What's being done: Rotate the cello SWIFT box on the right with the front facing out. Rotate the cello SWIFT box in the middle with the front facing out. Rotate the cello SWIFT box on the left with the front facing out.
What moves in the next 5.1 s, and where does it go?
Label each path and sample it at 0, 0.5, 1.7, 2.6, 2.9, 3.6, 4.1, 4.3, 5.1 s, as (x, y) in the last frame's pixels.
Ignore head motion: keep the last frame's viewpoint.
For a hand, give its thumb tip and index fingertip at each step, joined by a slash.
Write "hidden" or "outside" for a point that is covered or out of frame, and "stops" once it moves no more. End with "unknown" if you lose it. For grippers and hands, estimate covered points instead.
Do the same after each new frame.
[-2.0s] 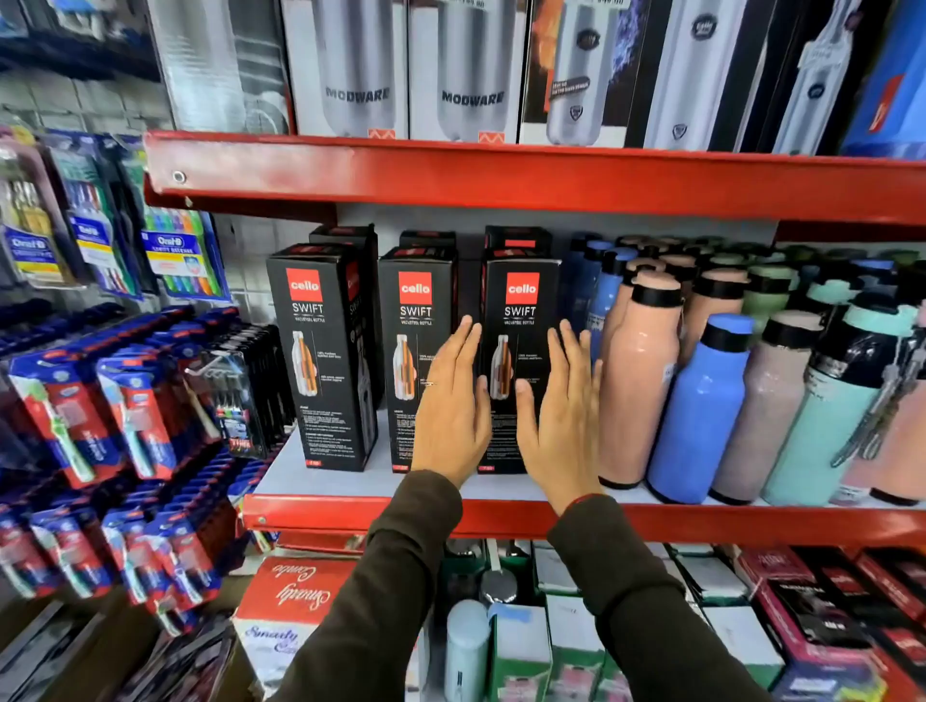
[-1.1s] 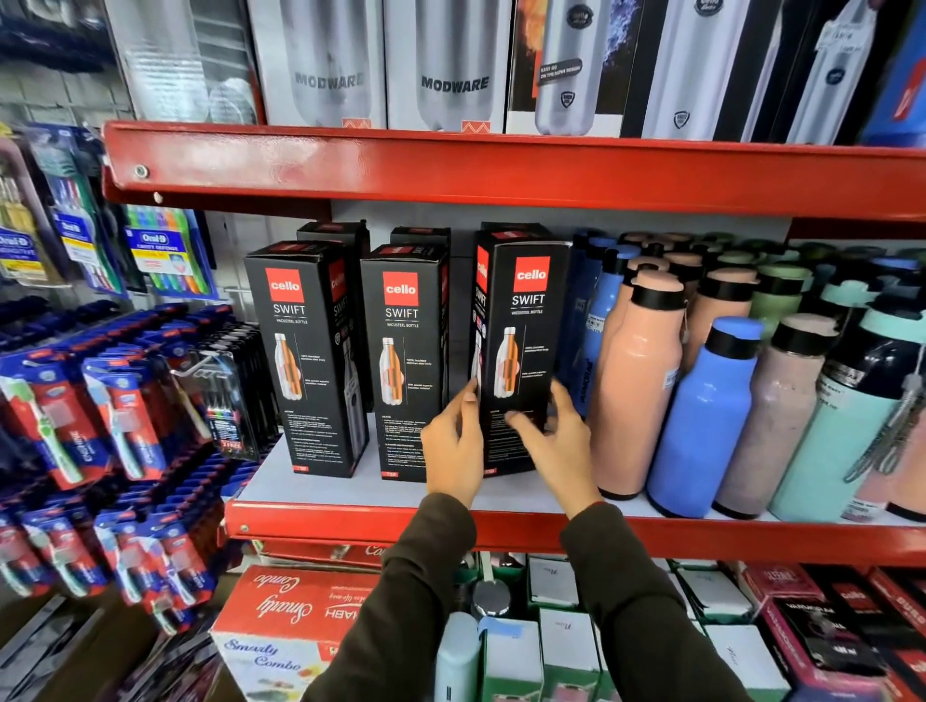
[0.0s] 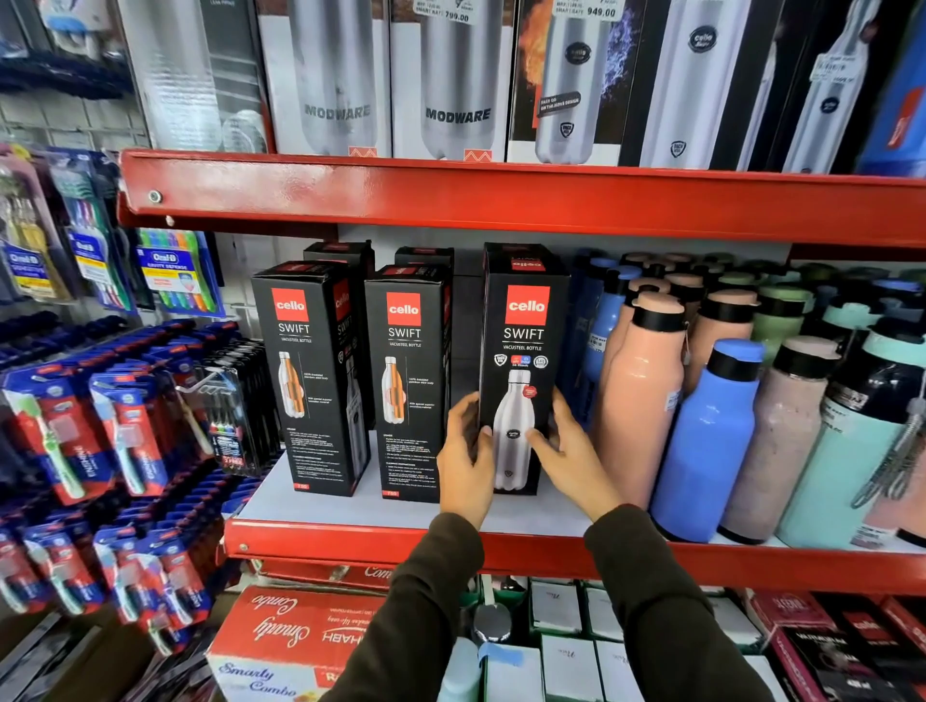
left hand: (485, 430)/(480, 393) (483, 434)/(473, 408) (431, 430)/(432, 399) (354, 425)/(385, 417) (354, 427)/(381, 418) (378, 436)/(374, 412) (381, 438)/(376, 414) (375, 439)/(372, 413) (275, 426)/(279, 399)
right hand: (529, 433)/(545, 379) (532, 443)/(543, 387) (502, 441)/(506, 425) (390, 458)/(430, 425) (388, 453)/(434, 419) (423, 446)/(440, 396) (426, 450)/(445, 408) (428, 451)/(441, 433) (347, 443)/(357, 413)

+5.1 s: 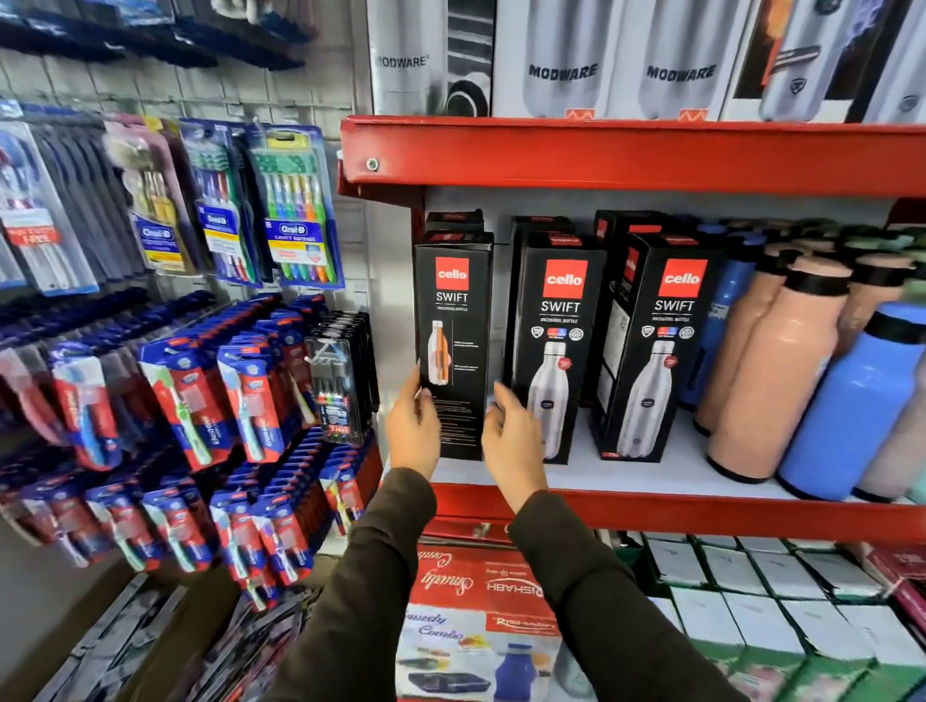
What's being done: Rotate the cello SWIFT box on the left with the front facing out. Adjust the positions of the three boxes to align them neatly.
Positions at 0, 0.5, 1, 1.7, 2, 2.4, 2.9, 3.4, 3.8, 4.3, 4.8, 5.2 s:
black cello SWIFT bottle box: (453, 347) (448, 342) (439, 345) (445, 349) (447, 349) (446, 361) stops
left hand: (423, 393)/(419, 368) (386, 374)/(416, 372) (386, 374)/(384, 347) (417, 388)/(416, 360) (417, 390)/(417, 373) (415, 407)/(417, 388) (416, 418)/(405, 394) (452, 408)/(447, 374) (520, 392)/(502, 369) (516, 399)/(515, 391) (523, 424)/(512, 411) (522, 427)/(508, 406)
right hand: (495, 409)/(496, 381) (429, 417)/(459, 382) (428, 411)/(457, 371) (468, 405)/(479, 357) (464, 394)/(473, 366) (466, 405)/(474, 380) (470, 413)/(476, 389) (568, 405)/(586, 374) (573, 403)/(581, 381) (571, 408)/(580, 387) (585, 435)/(587, 403) (589, 435)/(591, 407)

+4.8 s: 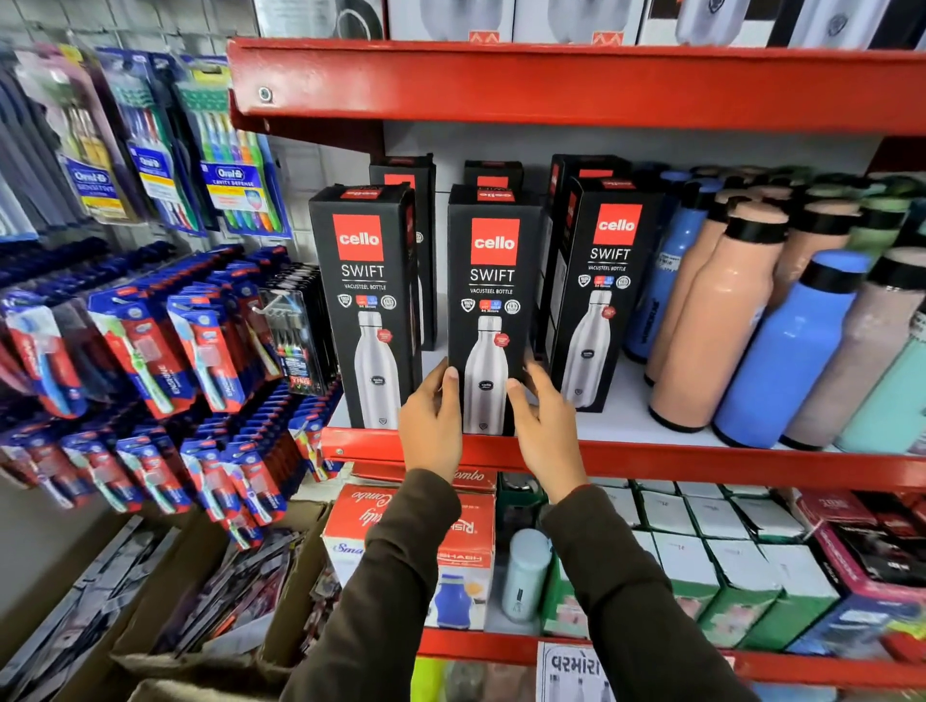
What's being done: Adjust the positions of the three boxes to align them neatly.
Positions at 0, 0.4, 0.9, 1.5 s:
left hand: (452, 370)/(448, 358) (448, 372)/(439, 352) (572, 349)/(561, 305) (561, 347)/(553, 338)
right hand: (512, 380)/(520, 351) (516, 381)/(523, 354) (618, 341)/(640, 316) (612, 350)/(620, 330)

